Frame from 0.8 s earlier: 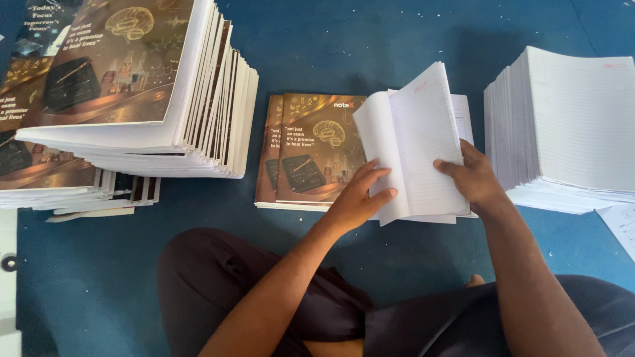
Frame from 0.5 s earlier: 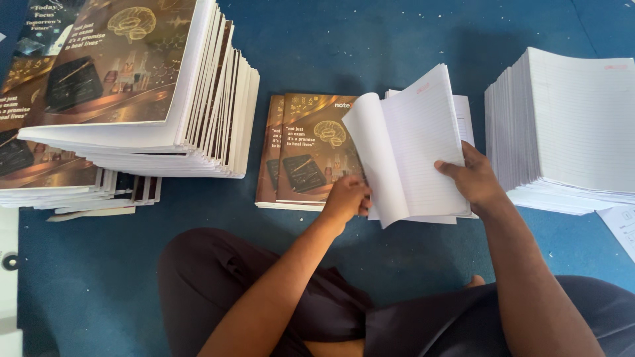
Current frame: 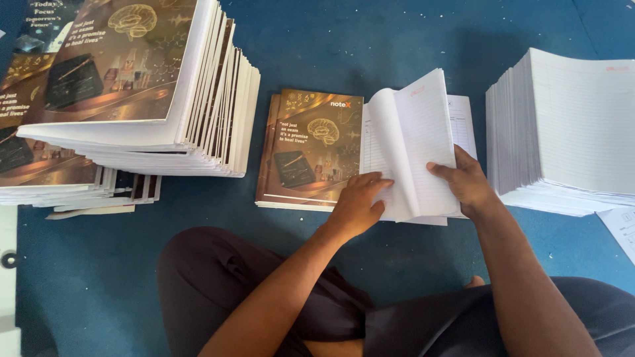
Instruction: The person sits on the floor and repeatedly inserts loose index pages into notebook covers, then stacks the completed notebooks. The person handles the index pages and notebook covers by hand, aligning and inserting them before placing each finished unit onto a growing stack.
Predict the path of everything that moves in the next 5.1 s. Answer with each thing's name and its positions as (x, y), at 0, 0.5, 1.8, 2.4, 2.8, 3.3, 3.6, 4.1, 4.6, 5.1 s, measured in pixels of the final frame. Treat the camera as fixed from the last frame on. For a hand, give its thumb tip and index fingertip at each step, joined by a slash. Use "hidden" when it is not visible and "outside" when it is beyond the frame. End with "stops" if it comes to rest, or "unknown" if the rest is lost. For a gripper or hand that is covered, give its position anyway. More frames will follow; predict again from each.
bundle of white ruled pages: (415, 149) (428, 140) (396, 142) (394, 143) (389, 147) (389, 148) (387, 149) (385, 150) (388, 147) (434, 138)
white folded index sheet: (407, 161) (382, 141) (391, 142) (388, 143) (385, 148) (383, 149) (383, 147) (384, 148) (386, 145) (429, 134)
left hand: (380, 205)/(389, 182) (358, 168)/(349, 144) (337, 146)/(337, 127) (334, 145)/(335, 125) (340, 150)/(348, 146) (340, 152)/(348, 149) (342, 146)/(351, 142) (342, 144)/(354, 137) (344, 147)/(351, 148) (326, 211)/(318, 178)
right hand: (428, 167)/(436, 149) (433, 162)/(446, 142) (419, 164)/(417, 143) (418, 162)/(415, 144) (409, 171)/(410, 149) (409, 169)/(415, 151) (415, 156)/(411, 154) (441, 140)/(406, 143) (409, 175)/(411, 161) (451, 164)/(455, 148)

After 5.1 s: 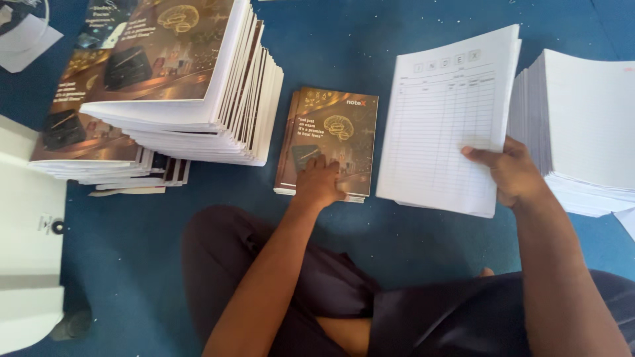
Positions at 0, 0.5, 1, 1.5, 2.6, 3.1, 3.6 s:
bundle of white ruled pages: (449, 127) (448, 134) (451, 130) (417, 139) (437, 114) hidden hidden
white folded index sheet: (444, 125) (442, 132) (443, 130) (411, 137) (430, 105) hidden hidden
brown noteX notebook cover: (331, 142) (332, 147) (331, 142) (337, 122) (372, 132) (380, 137) (385, 139)
left hand: (343, 198)/(336, 167) (333, 185)/(336, 179) (341, 173)/(340, 174) (356, 157)/(349, 152) (328, 148)/(318, 123) (335, 147)/(327, 116) (338, 148)/(331, 118)
right hand: (464, 151)/(469, 138) (463, 154)/(469, 144) (465, 150)/(468, 137) (424, 156)/(429, 145) (416, 166)/(413, 146) (415, 168)/(411, 153) (417, 164)/(413, 156)

